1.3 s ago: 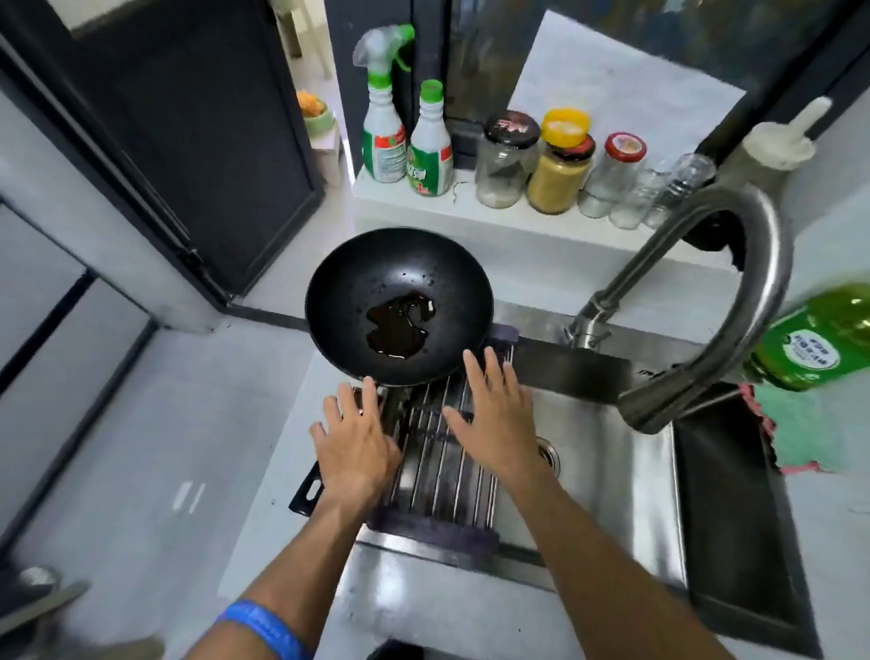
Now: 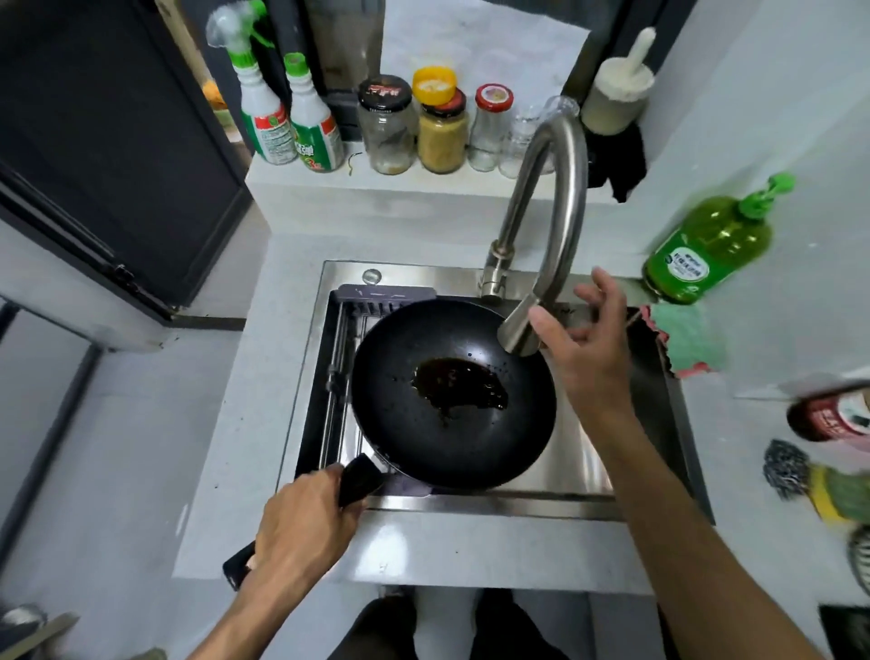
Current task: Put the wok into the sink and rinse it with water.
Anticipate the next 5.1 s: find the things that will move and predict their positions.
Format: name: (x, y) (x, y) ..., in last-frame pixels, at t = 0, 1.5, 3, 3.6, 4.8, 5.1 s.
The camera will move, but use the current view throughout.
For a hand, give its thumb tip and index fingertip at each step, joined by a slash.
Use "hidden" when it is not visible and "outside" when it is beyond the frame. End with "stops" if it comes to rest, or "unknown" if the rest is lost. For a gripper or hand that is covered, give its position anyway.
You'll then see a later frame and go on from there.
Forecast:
black wok: (453, 393) (551, 375) (528, 394) stops
steel faucet spout with pull-out spray head: (523, 327) (630, 307) (542, 327) (581, 330) (534, 353) (557, 326)
thin steel faucet lever: hidden (494, 270) (480, 292) stops
left hand: (370, 494)/(356, 487) (503, 281)/(507, 285) (437, 493)/(441, 489) (438, 493)/(436, 479) (438, 493)/(438, 487) (439, 493)/(442, 489)
right hand: (529, 305)/(559, 281) (618, 290)/(615, 291) (537, 316)/(533, 320) (573, 329)/(574, 334) (528, 342)/(528, 363) (552, 320)/(550, 315)

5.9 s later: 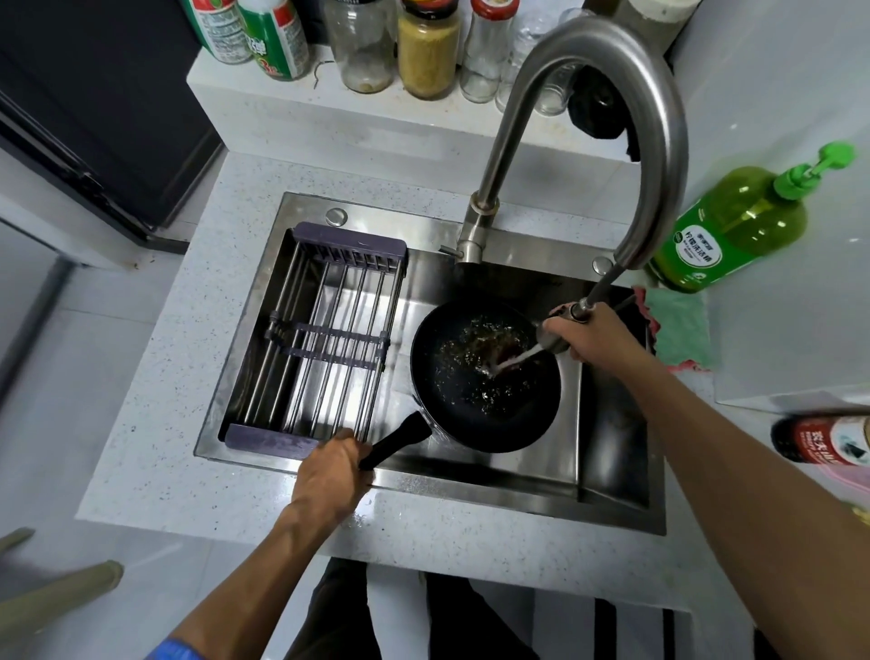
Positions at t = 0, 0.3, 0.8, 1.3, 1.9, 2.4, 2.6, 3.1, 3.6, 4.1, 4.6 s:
steel faucet spout with pull-out spray head: (561, 328) (564, 362) (526, 301) (519, 343) (520, 291) (514, 338) (542, 357) (549, 310) (516, 311) (509, 303) (572, 340)
right hand: (545, 323)/(552, 339) (540, 354)/(557, 373) (513, 298)/(514, 296) (505, 329)/(510, 347) (505, 287)/(507, 301) (501, 330)/(502, 346) (524, 350)/(537, 373) (529, 306)/(532, 317) (505, 306)/(508, 321) (503, 295)/(505, 308) (553, 331)/(571, 353)

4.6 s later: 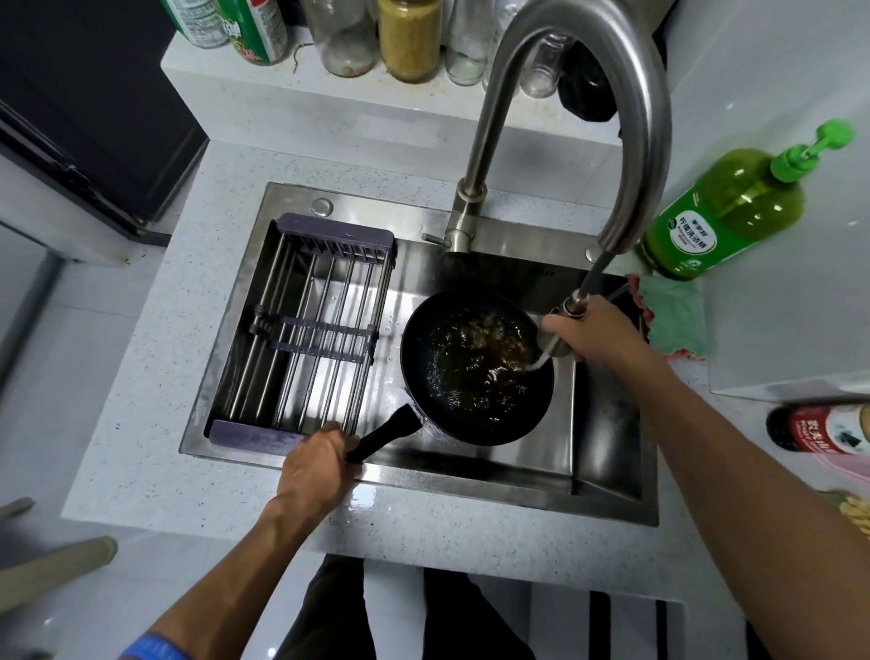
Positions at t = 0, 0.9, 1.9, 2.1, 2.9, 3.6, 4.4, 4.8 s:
black wok: (477, 367) (478, 366) (478, 364) (481, 363) (523, 396) (507, 390) (489, 385) (492, 417)
steel faucet spout with pull-out spray head: (561, 331) (552, 322) (567, 289) stops
left hand: (361, 460)/(362, 451) (362, 458)/(364, 448) (414, 428)/(398, 398) (427, 425)/(403, 410) (450, 504)/(435, 491) (379, 475)/(387, 442) (373, 477)/(375, 455) (362, 494)/(372, 472)
right hand: (542, 321)/(561, 344) (525, 316)/(542, 336) (525, 410)/(529, 409) (536, 417)/(534, 402) (601, 390)/(615, 406) (445, 406)/(456, 359) (475, 461)/(453, 451) (476, 349)/(479, 320)

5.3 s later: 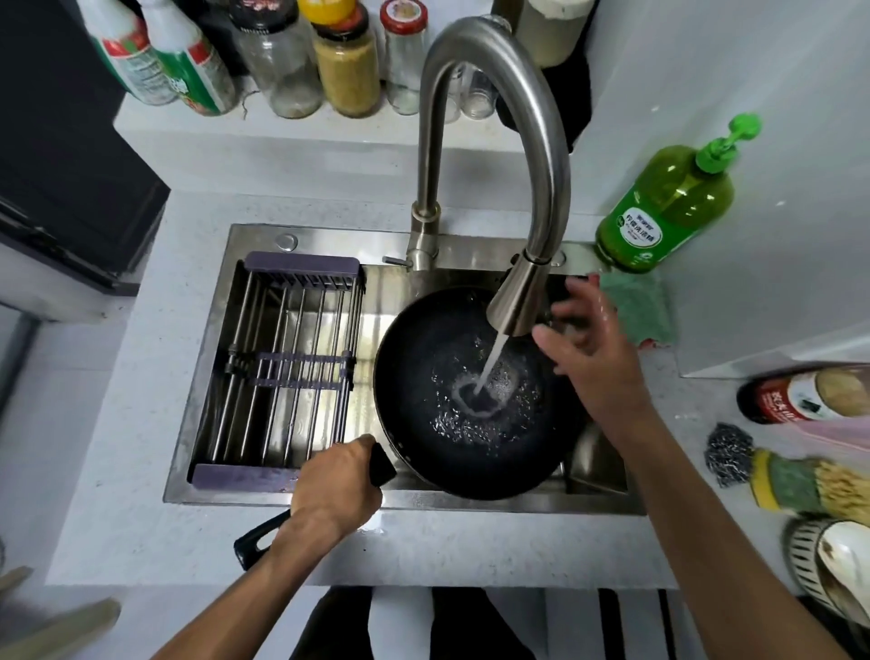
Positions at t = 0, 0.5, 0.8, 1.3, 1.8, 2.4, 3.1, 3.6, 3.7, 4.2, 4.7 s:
black wok: (481, 393) (475, 384) (474, 393) (471, 395) (477, 402) (513, 402) (463, 382) (438, 391) (437, 395) (469, 396) (507, 408)
steel faucet spout with pull-out spray head: (518, 297) (513, 344) (438, 334) (551, 334) (534, 341) (527, 309) (528, 296) stops
left hand: (374, 481)/(376, 458) (402, 479)/(381, 463) (401, 493)/(386, 468) (401, 504)/(393, 479) (403, 518)/(407, 491) (403, 481)/(411, 472) (379, 466)/(373, 443) (342, 452)/(347, 427) (338, 451)/(345, 428) (373, 477)/(375, 467) (393, 512)/(396, 507)
right hand: (534, 320)/(557, 276) (494, 322)/(515, 343) (430, 317)/(432, 319) (530, 321)/(546, 334) (506, 335)/(533, 344) (501, 290)/(530, 305) (488, 360)/(497, 352) (381, 293)/(374, 266) (384, 271)/(378, 247) (540, 352)/(577, 285) (417, 331)/(383, 293)

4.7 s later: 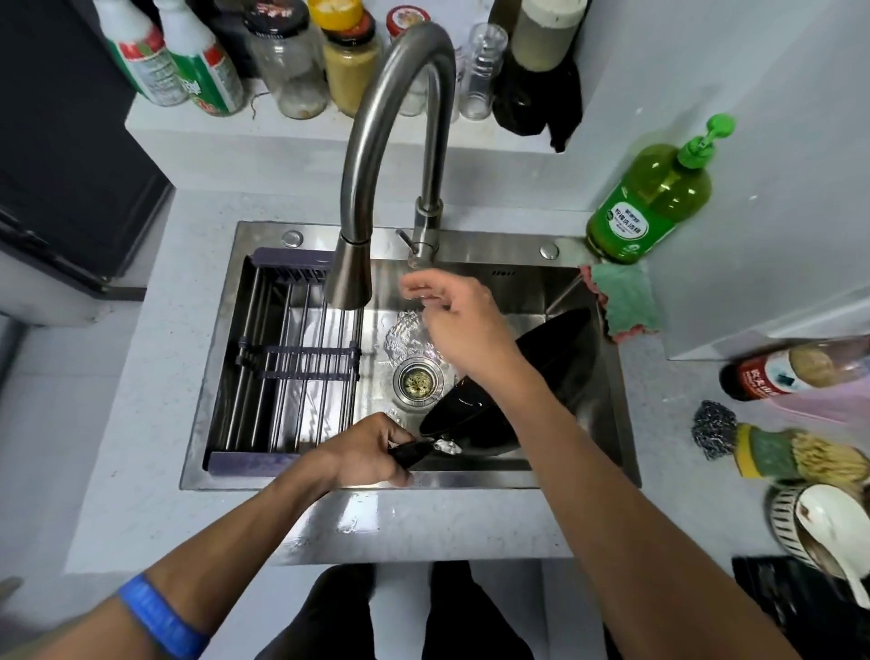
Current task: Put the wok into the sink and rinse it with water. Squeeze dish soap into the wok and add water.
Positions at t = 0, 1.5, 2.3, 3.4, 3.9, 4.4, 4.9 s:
black wok: (514, 385) (625, 198) (640, 226) (546, 334) (480, 363) (470, 370) (476, 365)
steel faucet spout with pull-out spray head: (349, 274) (349, 274) (349, 274) (349, 274) (372, 285) (554, 265) (550, 268)
left hand: (409, 486)/(414, 479) (531, 267)/(500, 224) (548, 293)/(510, 237) (475, 419)/(440, 392) (410, 442)/(392, 423) (419, 439)/(404, 428) (417, 275)/(410, 246)
right hand: (433, 312)/(400, 277) (718, 107)/(698, 139) (710, 111)/(704, 137) (672, 201)/(670, 192) (357, 262)/(365, 244) (542, 238)/(545, 218) (574, 317)/(560, 318)

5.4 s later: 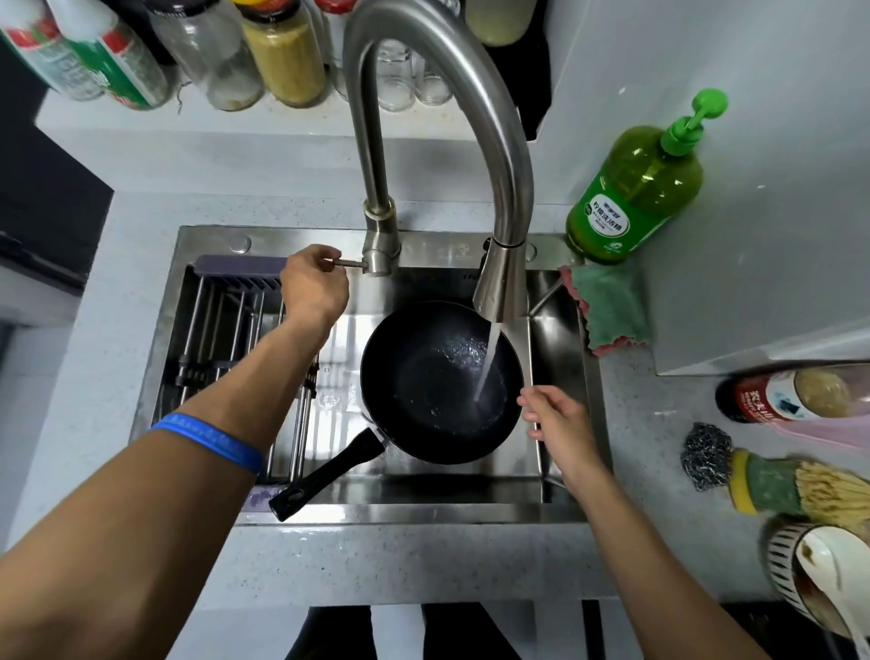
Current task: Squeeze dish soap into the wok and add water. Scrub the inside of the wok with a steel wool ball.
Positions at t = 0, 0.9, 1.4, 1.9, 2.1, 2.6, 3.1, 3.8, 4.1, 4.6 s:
thin steel faucet lever: (344, 263) (348, 263) (354, 251) stops
steel wool ball: (705, 456) (699, 441) (562, 404) (495, 430) (467, 395) (448, 371) (403, 393) (412, 366) (408, 378) (432, 405)
left hand: (336, 268)/(340, 255) (339, 264)/(348, 259) (349, 246)/(352, 237) (368, 388)/(349, 366) (379, 457)/(359, 429) (368, 447)/(359, 426) stops
right hand: (526, 389)/(516, 394) (635, 446)/(682, 423) (549, 409)/(560, 389) (483, 434)/(486, 419) (468, 402)/(463, 384) (436, 388)/(449, 373) (404, 404)/(405, 382) (405, 383)/(408, 362) (411, 386)/(411, 368) (409, 421)/(407, 411)

